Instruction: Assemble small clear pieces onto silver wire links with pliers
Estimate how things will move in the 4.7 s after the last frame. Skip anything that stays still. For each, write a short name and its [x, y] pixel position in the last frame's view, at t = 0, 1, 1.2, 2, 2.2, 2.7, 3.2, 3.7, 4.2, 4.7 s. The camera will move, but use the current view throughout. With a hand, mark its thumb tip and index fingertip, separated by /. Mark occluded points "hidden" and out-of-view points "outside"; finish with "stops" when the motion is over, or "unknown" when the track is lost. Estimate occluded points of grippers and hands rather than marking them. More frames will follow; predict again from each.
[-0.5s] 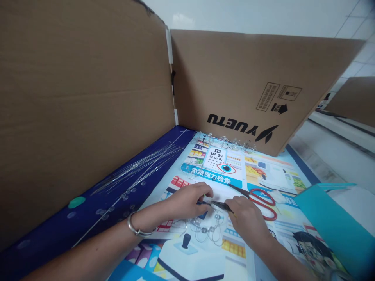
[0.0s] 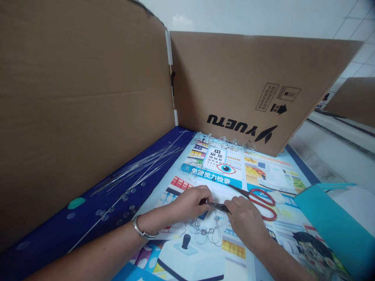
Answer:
left hand: [209, 206]/[210, 206] [210, 202]/[210, 208] [211, 202]/[211, 207] [213, 203]/[212, 207] [211, 206]/[212, 210] [211, 205]/[211, 212] [204, 204]/[209, 211] [207, 209]/[207, 214] [209, 208]/[208, 212] [211, 206]/[215, 211]
right hand: [232, 209]/[227, 210] [237, 214]/[230, 211] [236, 214]/[229, 211] stops

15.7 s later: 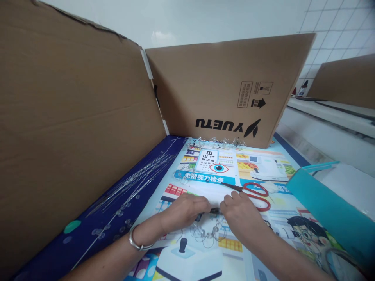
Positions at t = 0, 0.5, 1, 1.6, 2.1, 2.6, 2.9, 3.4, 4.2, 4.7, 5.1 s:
pliers with yellow handles: [216, 211] [217, 210] [222, 202] [223, 204] [223, 204] [219, 208] [217, 203] [216, 191] [215, 194] stops
silver wire chain with clear beads: [207, 232] [207, 232] [206, 228] [208, 225] [209, 223] [206, 221] [207, 217] [206, 214] [205, 218] stops
left hand: [198, 208]/[208, 214] [200, 207]/[206, 213] [200, 205]/[205, 207] [203, 206]/[203, 210] [203, 204]/[205, 208] [199, 202]/[206, 204] [199, 201]/[203, 202] [198, 197]/[202, 199] [199, 198]/[203, 199] [197, 200]/[201, 201] [198, 199]/[200, 201]
right hand: [230, 209]/[227, 212] [232, 209]/[228, 212] [237, 206]/[231, 206] [222, 206]/[228, 213] [222, 205]/[227, 212] [220, 214]/[216, 209] [219, 209]/[213, 205] [216, 197]/[214, 187] [212, 200]/[211, 195] stops

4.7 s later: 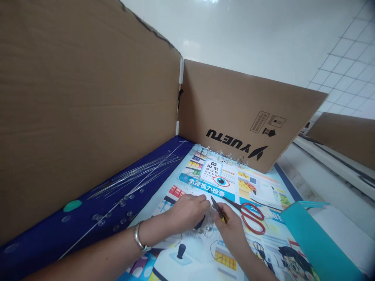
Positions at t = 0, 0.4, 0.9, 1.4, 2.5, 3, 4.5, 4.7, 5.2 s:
pliers with yellow handles: [218, 208] [218, 209] [217, 210] [219, 209] [216, 213] stops
right hand: [216, 213]/[214, 208] [216, 214]/[214, 208] [216, 214]/[213, 208] [218, 213]/[215, 210] [226, 215]/[222, 211] [226, 216]/[223, 217] [229, 220]/[223, 220] stops

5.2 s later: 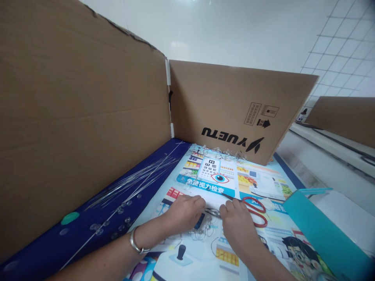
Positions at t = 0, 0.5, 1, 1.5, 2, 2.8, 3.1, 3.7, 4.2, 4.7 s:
pliers with yellow handles: [216, 212] [214, 213] [215, 212] [222, 207] [224, 205] [224, 205] [227, 207] [224, 210] [224, 206] [222, 206]
silver wire chain with clear beads: [203, 228] [203, 229] [203, 228] [204, 226] [209, 225] [204, 211] [204, 211] [204, 211] [201, 222] [200, 220]
single silver wire link: [216, 246] [216, 246] [216, 246] [216, 246] [216, 246] [216, 219] [215, 209] [210, 207] stops
left hand: [200, 208]/[200, 211] [200, 207]/[200, 211] [199, 207]/[200, 209] [200, 205]/[201, 206] [207, 219]/[205, 217] [218, 254]/[220, 253] [212, 208]/[211, 216] [204, 198]/[202, 204] [190, 208]/[198, 216] [202, 207]/[195, 211]
right hand: [228, 215]/[224, 214] [228, 216]/[223, 216] [227, 214]/[223, 215] [220, 210]/[220, 210] [221, 208]/[220, 208] [221, 207]/[222, 209] [221, 208]/[221, 213] [217, 213]/[216, 217] [216, 210]/[217, 214] [215, 211]/[215, 215]

